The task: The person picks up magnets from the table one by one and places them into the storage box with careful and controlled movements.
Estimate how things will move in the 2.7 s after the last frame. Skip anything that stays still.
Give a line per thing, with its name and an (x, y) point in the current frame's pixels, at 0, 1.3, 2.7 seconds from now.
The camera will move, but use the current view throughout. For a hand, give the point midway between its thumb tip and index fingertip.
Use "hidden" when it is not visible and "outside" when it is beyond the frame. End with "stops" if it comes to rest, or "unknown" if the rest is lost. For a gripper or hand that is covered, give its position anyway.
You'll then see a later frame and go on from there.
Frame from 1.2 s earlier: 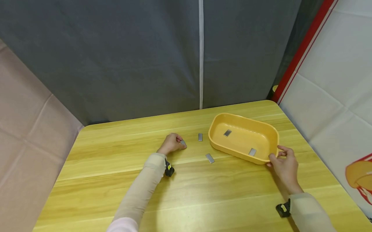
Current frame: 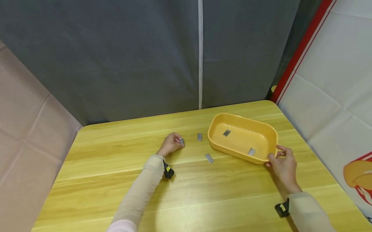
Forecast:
small gray rectangular magnet: (182, 141) (184, 140) (200, 135)
left hand: (182, 143) (183, 141) (199, 136)

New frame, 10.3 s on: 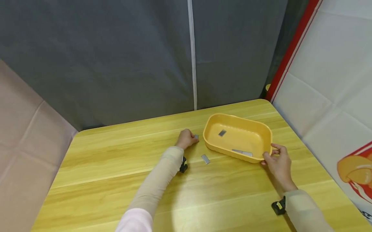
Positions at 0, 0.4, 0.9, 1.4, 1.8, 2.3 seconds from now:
small gray rectangular magnet: (196, 137) (197, 137) (197, 138) (197, 137) (196, 136) (197, 127)
left hand: (196, 141) (196, 141) (195, 141) (195, 141) (195, 139) (197, 129)

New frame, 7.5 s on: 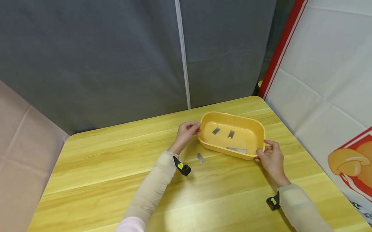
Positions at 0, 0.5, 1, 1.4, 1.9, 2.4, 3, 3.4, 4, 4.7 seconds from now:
left hand: (200, 125) (193, 131) (195, 143) (197, 152) (199, 157) (201, 159) (201, 160) (202, 162) (201, 159) (200, 157)

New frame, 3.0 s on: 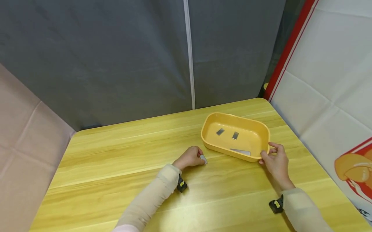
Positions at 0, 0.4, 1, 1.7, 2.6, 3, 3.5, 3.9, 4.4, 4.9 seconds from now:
small gray rectangular magnet: (204, 159) (203, 158) (203, 156) (202, 155) (201, 152) (201, 151) (204, 155) (207, 153) (213, 145) (218, 137)
left hand: (205, 160) (205, 162) (204, 159) (203, 158) (201, 157) (201, 156) (204, 160) (206, 156) (213, 147) (219, 139)

